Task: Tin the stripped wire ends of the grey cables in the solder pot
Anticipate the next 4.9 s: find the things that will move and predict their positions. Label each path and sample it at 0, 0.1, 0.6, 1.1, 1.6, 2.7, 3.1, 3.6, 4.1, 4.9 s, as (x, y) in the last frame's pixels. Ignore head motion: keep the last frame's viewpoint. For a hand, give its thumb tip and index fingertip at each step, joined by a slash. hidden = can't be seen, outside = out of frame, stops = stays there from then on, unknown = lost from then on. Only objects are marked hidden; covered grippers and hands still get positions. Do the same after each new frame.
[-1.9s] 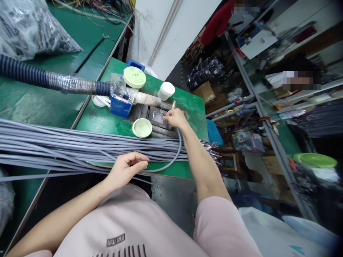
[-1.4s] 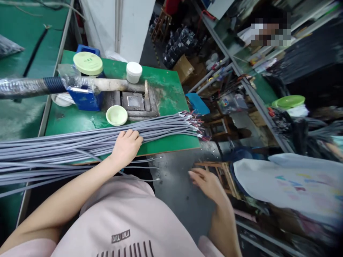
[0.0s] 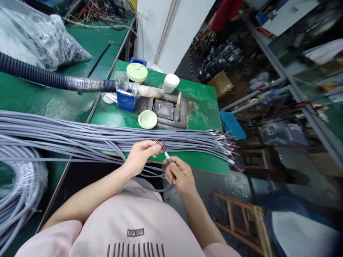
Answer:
grey cable with stripped wire ends: (170, 163) (171, 163) (168, 161) (173, 157) (174, 137) (183, 146) (183, 147) (183, 147) (172, 170) (169, 181)
left hand: (162, 146)/(160, 150) (162, 145)/(159, 150) (161, 144)/(159, 144) (166, 148)/(161, 150) (156, 139)/(155, 137) (142, 145)/(145, 144) (142, 143)/(146, 143) (142, 144)/(146, 143) (162, 142)/(163, 135) (171, 162)/(172, 167)
right hand: (170, 163)/(164, 164) (169, 162)/(164, 163) (167, 159)/(162, 161) (168, 155)/(163, 147) (162, 131)/(161, 136) (172, 107)/(171, 111) (171, 109)/(171, 112) (171, 109)/(171, 112) (165, 136)/(167, 146) (173, 162)/(167, 154)

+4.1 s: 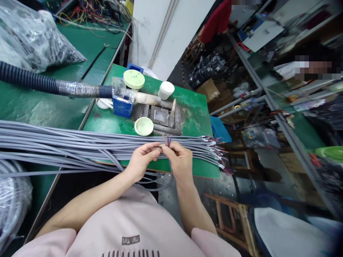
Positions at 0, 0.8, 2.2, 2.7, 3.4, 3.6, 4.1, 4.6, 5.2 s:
grey cable with stripped wire ends: (170, 181) (168, 193) (162, 184) (189, 158) (186, 156) (196, 149) (183, 140) (194, 172) (171, 177)
left hand: (160, 152)/(160, 145) (170, 173)/(171, 178) (150, 156)/(154, 157) (149, 188)/(151, 178) (146, 187)/(152, 180) (144, 176)/(153, 170) (147, 163)/(155, 157) (151, 151)/(155, 144) (172, 173)/(169, 171)
right hand: (163, 146)/(165, 156) (172, 174)/(166, 164) (156, 172)/(150, 167) (158, 123)/(154, 124) (156, 120)/(153, 121) (174, 109)/(171, 110) (173, 107)/(171, 108) (173, 147)/(172, 138) (169, 176)/(166, 179)

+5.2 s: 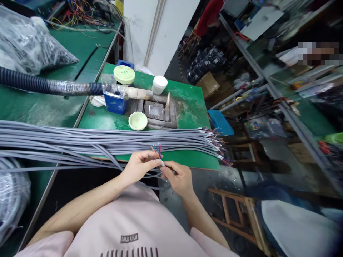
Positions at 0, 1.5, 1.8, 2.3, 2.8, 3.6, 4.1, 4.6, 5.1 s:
grey cable with stripped wire ends: (163, 166) (162, 160) (161, 157) (179, 150) (177, 141) (191, 146) hidden hidden hidden
grey cable with stripped wire ends: hidden hidden hidden hidden hidden hidden (163, 189) (206, 188) (162, 169)
left hand: (163, 162)/(161, 160) (161, 156)/(157, 157) (159, 152)/(156, 154) (164, 150)/(164, 144) (151, 146)/(153, 144) (148, 145)/(150, 144) (164, 158)/(165, 151) (164, 190)/(164, 191) (162, 158)/(158, 160)
right hand: (161, 166)/(159, 169) (160, 159)/(161, 161) (161, 152)/(162, 157) (167, 124)/(170, 127) (159, 113)/(162, 113) (182, 119)/(184, 124) (169, 189)/(167, 188) (238, 172)/(226, 162) (160, 171)/(153, 174)

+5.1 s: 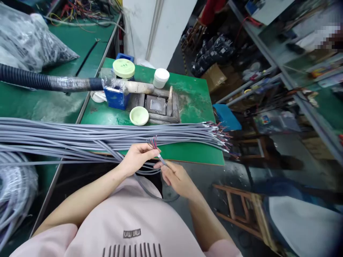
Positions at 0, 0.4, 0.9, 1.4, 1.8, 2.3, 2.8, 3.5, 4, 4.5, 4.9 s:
grey cable with stripped wire ends: (163, 163) (160, 158) (164, 140) (169, 153) (167, 151) (177, 149) (179, 147) (179, 147) (159, 135) (171, 180) (167, 180)
left hand: (162, 152)/(159, 154) (148, 139)/(147, 142) (145, 137)/(147, 140) (137, 143)/(139, 146) (135, 142)/(138, 145) (135, 142)/(138, 145) (136, 142)/(138, 145) (136, 143)/(138, 145) (150, 130)/(149, 132) (164, 147)/(170, 145) (171, 161)/(169, 168)
right hand: (161, 165)/(154, 168) (160, 158)/(154, 164) (150, 137)/(148, 139) (141, 114)/(142, 119) (141, 113)/(142, 118) (160, 104)/(160, 107) (161, 103)/(164, 108) (160, 104)/(165, 109) (152, 132)/(155, 141) (160, 151)/(160, 133) (165, 148)/(160, 146)

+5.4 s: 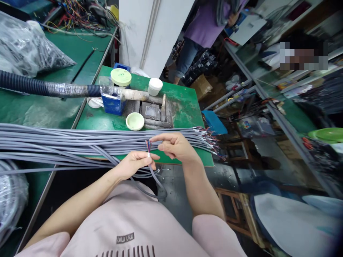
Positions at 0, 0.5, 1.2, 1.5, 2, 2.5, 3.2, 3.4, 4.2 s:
grey cable with stripped wire ends: (156, 180) (154, 182) (154, 174) (160, 175) (189, 147) (182, 142) (168, 135) (176, 127) (170, 122)
left hand: (152, 159)/(156, 166) (153, 162)/(156, 170) (141, 145)/(149, 146) (142, 139)/(148, 143) (130, 134)/(131, 126) (145, 140)/(146, 139) (130, 150)/(134, 150) (129, 149)/(133, 149) (130, 147)/(133, 147)
right hand: (157, 146)/(150, 141) (151, 149)/(143, 144) (155, 144)/(149, 141) (148, 157)/(139, 153) (165, 118)/(161, 117) (148, 111)/(146, 111) (135, 110)/(134, 113) (145, 102)/(144, 105) (158, 97)/(158, 102)

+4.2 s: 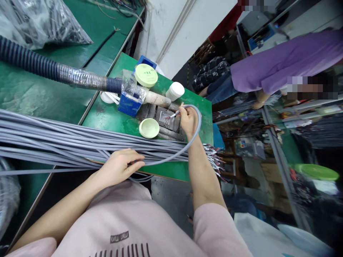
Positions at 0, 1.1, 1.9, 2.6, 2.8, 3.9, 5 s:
grey cable with stripped wire ends: (192, 141) (180, 217) (176, 213) (177, 214) (177, 212) (191, 192) (190, 157)
left hand: (144, 163)/(146, 160) (173, 183)/(165, 189) (166, 175)/(157, 174) (165, 174)/(160, 175) (167, 174)/(162, 178) (180, 157)/(176, 156) (171, 158)/(176, 156)
right hand: (181, 106)/(178, 110) (166, 189)/(166, 203) (162, 177)/(165, 177) (165, 171)/(168, 175) (166, 168)/(168, 173) (178, 148)/(179, 152) (171, 119)/(172, 121)

